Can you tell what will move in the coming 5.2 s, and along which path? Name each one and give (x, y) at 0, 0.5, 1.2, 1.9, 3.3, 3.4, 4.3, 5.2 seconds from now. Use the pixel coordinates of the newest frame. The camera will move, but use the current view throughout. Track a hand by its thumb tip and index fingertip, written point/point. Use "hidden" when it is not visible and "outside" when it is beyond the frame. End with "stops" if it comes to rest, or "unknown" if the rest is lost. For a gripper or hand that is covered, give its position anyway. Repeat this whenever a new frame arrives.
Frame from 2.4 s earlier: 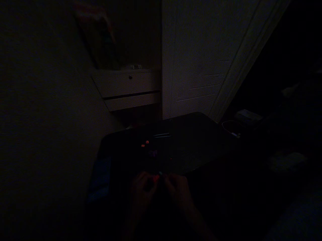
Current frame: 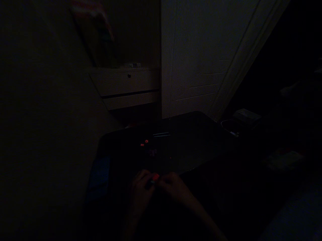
thin teal-tipped tool: hidden (162, 169) (159, 180) hidden hidden hidden hidden (159, 176)
right hand: (157, 180)/(163, 190) (164, 169)/(167, 181) (158, 180)/(163, 190) (158, 181)/(161, 190) (161, 182)/(165, 191) (161, 183)/(165, 190) (158, 179)/(164, 187) (160, 176)/(164, 183)

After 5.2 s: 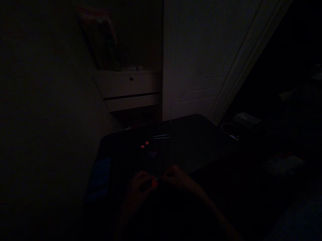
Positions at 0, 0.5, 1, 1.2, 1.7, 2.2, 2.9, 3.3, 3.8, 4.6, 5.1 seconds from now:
small orange plastic piece: (154, 183) (154, 182) (155, 182) (155, 182) (155, 184) (155, 183) (156, 184) (155, 181) (155, 180) (155, 179) (157, 177)

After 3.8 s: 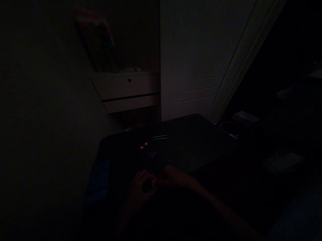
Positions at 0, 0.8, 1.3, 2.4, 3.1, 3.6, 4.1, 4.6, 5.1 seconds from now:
left hand: (157, 184)/(156, 182) (154, 183)/(155, 176) (158, 181)/(158, 177) (159, 181)/(159, 177) (158, 181)/(158, 178) (154, 180)/(158, 173) (158, 180)/(157, 175) stops
right hand: (159, 184)/(162, 188) (160, 176)/(167, 183) (162, 179)/(167, 185) (161, 179)/(167, 184) (160, 175)/(167, 181) (161, 170)/(166, 177) (160, 174)/(166, 180) (161, 175)/(167, 181) (162, 176)/(167, 182)

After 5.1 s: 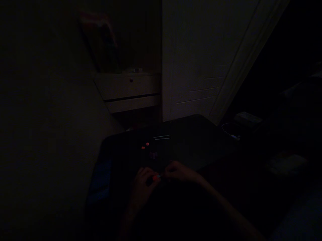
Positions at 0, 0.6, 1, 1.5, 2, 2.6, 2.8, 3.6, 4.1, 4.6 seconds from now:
right hand: (163, 176)/(169, 182) (164, 176)/(169, 182) (163, 177)/(169, 183) (164, 173)/(169, 180) (165, 174)/(169, 180) (158, 176)/(165, 184) (161, 172)/(167, 180) (160, 176)/(163, 187) (162, 174)/(166, 187) (160, 176)/(164, 185)

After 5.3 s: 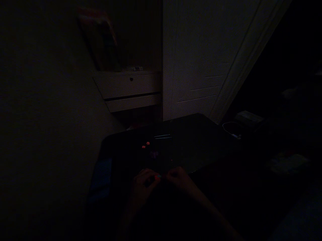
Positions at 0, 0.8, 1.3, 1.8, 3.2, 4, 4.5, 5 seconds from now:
small orange plastic piece: (157, 177) (157, 178) (156, 177) (154, 179) (143, 192) (155, 198) (158, 204) (160, 207)
thin teal-tipped tool: hidden (162, 177) (163, 174) (159, 179) (161, 195) (164, 204) (164, 202) (172, 197)
left hand: (159, 177)/(160, 177) (159, 178)/(160, 177) (159, 177)/(159, 176) (157, 180)/(156, 177) (147, 188)/(146, 185) (156, 194)/(154, 186) (155, 201)/(154, 192) (163, 202)/(163, 201)
right hand: (163, 176)/(167, 185) (162, 176)/(168, 185) (164, 172)/(169, 183) (161, 178)/(163, 189) (164, 192)/(164, 208) (168, 204)/(167, 204) (167, 198)/(167, 212) (174, 197)/(175, 207)

